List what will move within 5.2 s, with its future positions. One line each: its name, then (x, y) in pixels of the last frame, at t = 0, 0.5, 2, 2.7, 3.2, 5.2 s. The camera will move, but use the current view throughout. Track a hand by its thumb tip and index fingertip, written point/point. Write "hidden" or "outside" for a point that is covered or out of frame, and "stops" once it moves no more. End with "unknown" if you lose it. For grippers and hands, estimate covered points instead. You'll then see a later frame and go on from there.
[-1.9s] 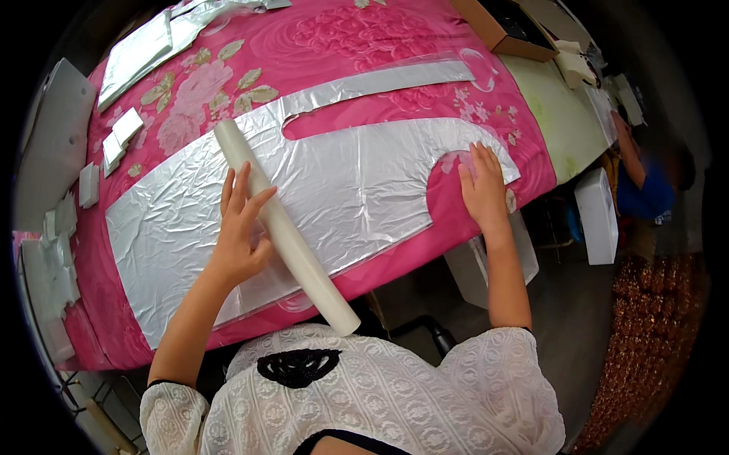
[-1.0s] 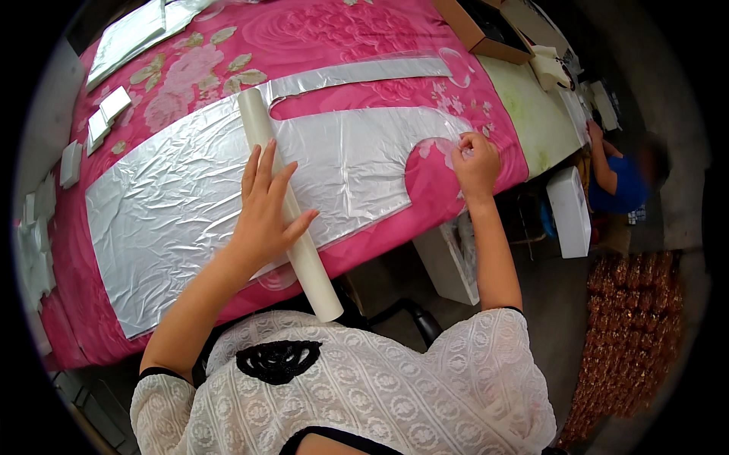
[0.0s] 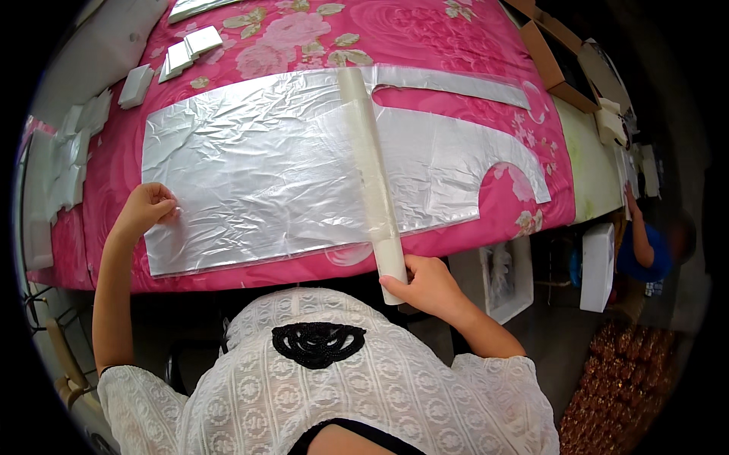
white plastic pipe: (375, 185) (382, 184) (371, 182) (379, 175) (252, 204) (268, 214)
thin translucent plastic apron: (308, 171) (305, 167) (295, 152) (295, 162) (252, 173) (282, 186)
left hand: (170, 202)/(170, 199) (359, 190)/(359, 149) (361, 201)/(354, 153) (365, 204)/(353, 149) (175, 255)/(167, 209) (243, 269)/(251, 279)
right hand: (382, 281)/(395, 275) (383, 280)/(394, 274) (195, 113)/(213, 84) (398, 201)/(383, 173) (193, 270)/(195, 274) (331, 84)/(330, 83)

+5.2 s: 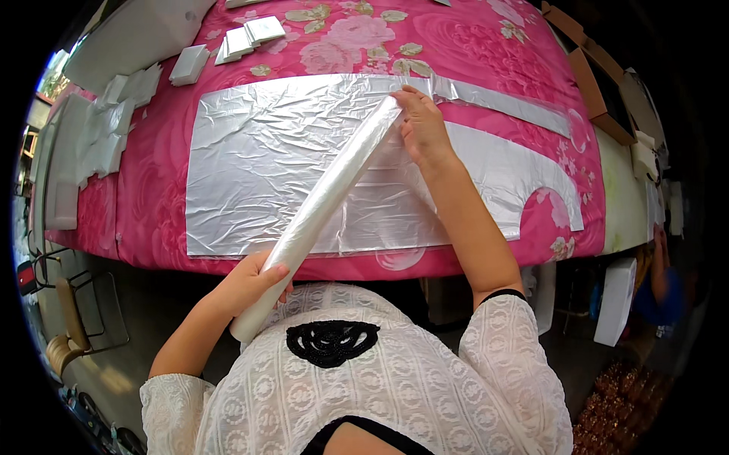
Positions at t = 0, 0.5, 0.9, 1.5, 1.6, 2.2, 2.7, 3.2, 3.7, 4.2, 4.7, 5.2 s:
white plastic pipe: (318, 212) (306, 229) (280, 282) (376, 201) (382, 190) (390, 165) (471, 134) (477, 135) (422, 180) (480, 134) (399, 126) (404, 107)
thin translucent plastic apron: (334, 185) (324, 204) (435, 149) (377, 163) (381, 160) (382, 158) (356, 161) (356, 161) (387, 155) (384, 172) (379, 176) (376, 179)
left hand: (288, 263)/(292, 273) (289, 294)/(287, 282) (239, 332)/(250, 311) (339, 208)/(360, 185) (339, 250)/(365, 223) (378, 299)/(386, 241) (439, 406)/(499, 411) outside (364, 273)/(400, 225) (371, 272)/(404, 242) (384, 275)/(412, 248) (359, 288)/(377, 272)
right hand: (394, 92)/(390, 90) (374, 132)/(376, 138) (494, 103)/(493, 107) (415, 91)/(417, 96) (412, 91)/(413, 95) (395, 183)/(388, 150) (475, 150)/(480, 120) (475, 150)/(479, 120) (441, 202)/(427, 165) (482, 154)/(479, 119) (416, 136)/(397, 111) (407, 212)/(387, 191)

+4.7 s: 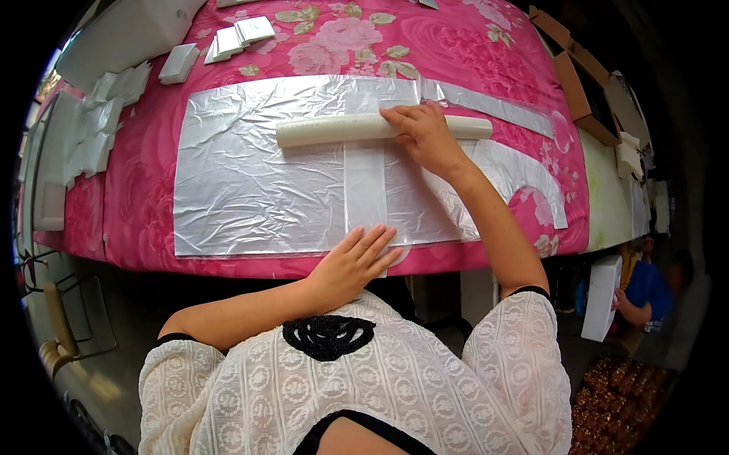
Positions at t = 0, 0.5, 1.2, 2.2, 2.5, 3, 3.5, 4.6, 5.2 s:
white plastic pipe: (385, 127) (389, 109) stops
thin translucent plastic apron: (366, 176) (362, 179) (367, 185) (366, 154) (367, 154) (365, 164) (369, 190) (370, 177) (363, 176)
left hand: (370, 274)/(397, 247) (347, 287)/(364, 271) (346, 249)/(364, 216) (378, 227)/(370, 173) (382, 231)/(368, 173) (360, 212)/(364, 178) (360, 237)/(363, 221) (368, 206)/(360, 153) (371, 215)/(349, 152)
right hand: (402, 137)/(383, 112) (392, 211)/(374, 191) (388, 229)/(375, 213) (378, 173)/(389, 188) (378, 183)/(389, 186) (393, 190)/(373, 159) (385, 209)/(373, 195) (369, 178)/(383, 195) (387, 191)/(398, 175)

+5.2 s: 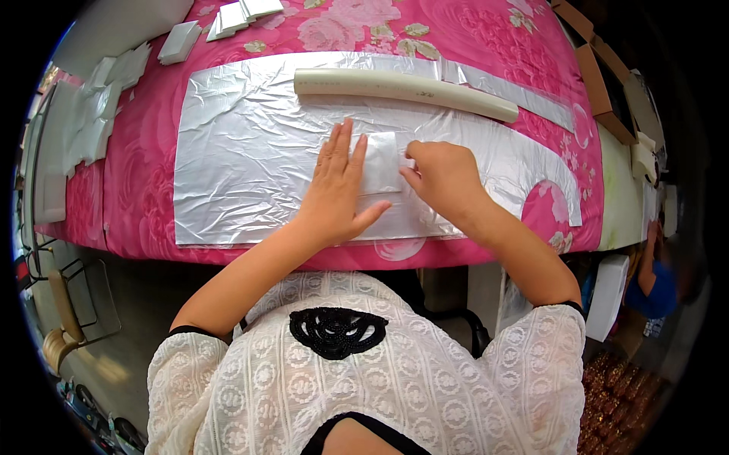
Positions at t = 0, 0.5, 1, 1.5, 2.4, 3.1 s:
white plastic pipe: (410, 88) (410, 88) (410, 88) (410, 88) (410, 88) (426, 114)
thin translucent plastic apron: (379, 163) (266, 260) (201, 113) (278, 4) outside outside
left hand: (385, 203)/(364, 134) (260, 266)/(275, 272) (235, 247)/(225, 218) (247, 253)/(222, 208) (243, 252)/(224, 206) (302, 225)/(310, 187)
right hand: (403, 177)/(415, 161) (251, 248)/(238, 207) (235, 114)/(236, 103) (292, 4)/(303, 4) outside (439, 131)/(450, 108)

